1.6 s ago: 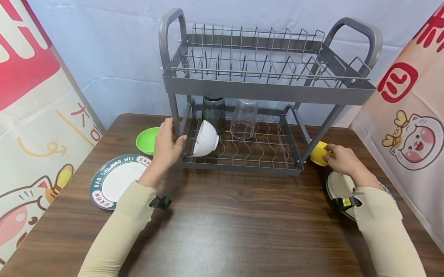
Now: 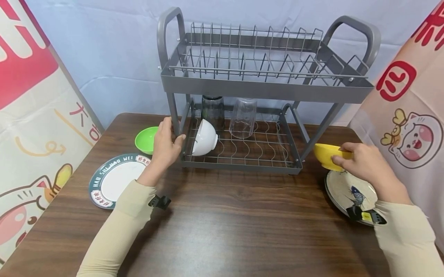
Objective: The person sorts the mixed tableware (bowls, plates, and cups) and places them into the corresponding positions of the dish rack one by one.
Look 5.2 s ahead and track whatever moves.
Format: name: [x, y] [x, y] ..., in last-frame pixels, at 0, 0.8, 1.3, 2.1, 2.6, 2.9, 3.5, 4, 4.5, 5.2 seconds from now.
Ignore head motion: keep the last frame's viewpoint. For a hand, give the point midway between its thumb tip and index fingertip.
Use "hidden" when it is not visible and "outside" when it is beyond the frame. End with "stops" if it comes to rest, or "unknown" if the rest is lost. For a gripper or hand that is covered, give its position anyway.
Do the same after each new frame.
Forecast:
yellow bowl: [332, 156] [333, 170] [327, 175] [305, 169] [290, 163] [283, 158] [272, 150] [258, 150] [245, 143] [233, 138]
right hand: [341, 154] [341, 166] [334, 173] [313, 180] [299, 177] [293, 172] [281, 165] [267, 157] [253, 154] [238, 149]

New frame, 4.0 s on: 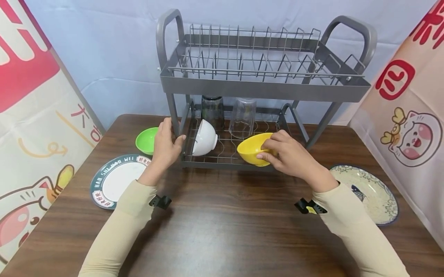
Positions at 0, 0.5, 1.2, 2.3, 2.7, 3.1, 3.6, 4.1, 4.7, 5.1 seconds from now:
yellow bowl: [257, 149] [245, 143] [233, 138] [224, 130] [224, 130] [220, 132] stops
right hand: [266, 156] [252, 153] [237, 149] [223, 150] [218, 148] [213, 149] [212, 150] [213, 149] [214, 149] [211, 155]

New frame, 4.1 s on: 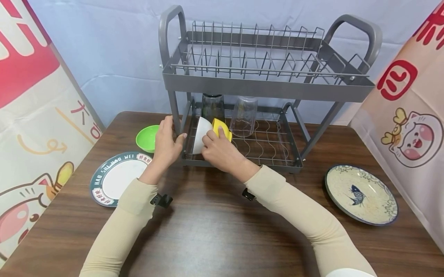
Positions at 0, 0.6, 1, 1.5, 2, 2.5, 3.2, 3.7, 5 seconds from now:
right hand: [214, 148] [216, 147] [212, 154] [213, 157] [223, 158] [236, 158] [260, 154] [278, 150] [322, 142]

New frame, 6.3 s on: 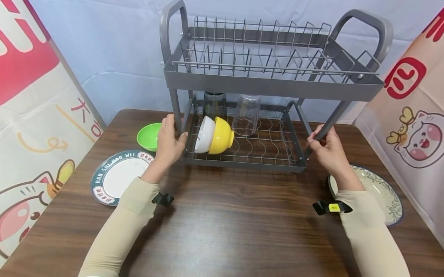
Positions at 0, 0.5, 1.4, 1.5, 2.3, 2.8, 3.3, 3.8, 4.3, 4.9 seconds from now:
green bowl: [149, 137] [149, 137] [149, 137] [149, 137] [149, 137] [149, 137] [158, 137] stops
left hand: [188, 127] [189, 127] [184, 134] [184, 135] [176, 141] [172, 145] [169, 147] [164, 147] [162, 148] [159, 145]

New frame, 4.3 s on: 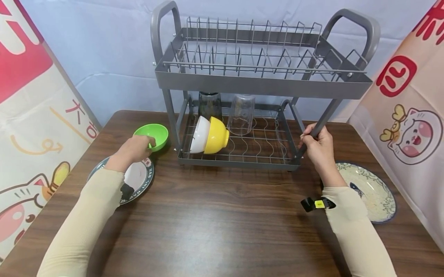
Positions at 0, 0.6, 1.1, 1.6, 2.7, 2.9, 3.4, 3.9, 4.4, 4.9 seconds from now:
green bowl: [151, 137] [150, 138] [144, 130] [140, 127] [149, 144] [152, 146] [155, 158] [165, 164] [180, 164] [196, 153]
left hand: [158, 149] [155, 146] [150, 139] [149, 138] [157, 148] [159, 150] [163, 156] [174, 161] [188, 164] [201, 154]

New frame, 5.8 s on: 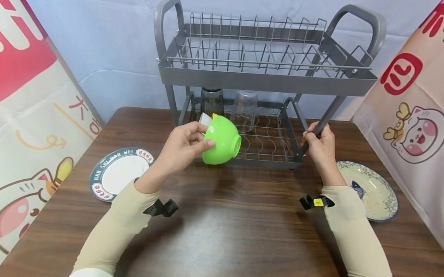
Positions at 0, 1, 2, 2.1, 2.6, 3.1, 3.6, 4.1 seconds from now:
green bowl: [221, 140] [234, 131] stops
left hand: [219, 140] [233, 128] [239, 132] [239, 131] [240, 131] [238, 131] [238, 131] [236, 147]

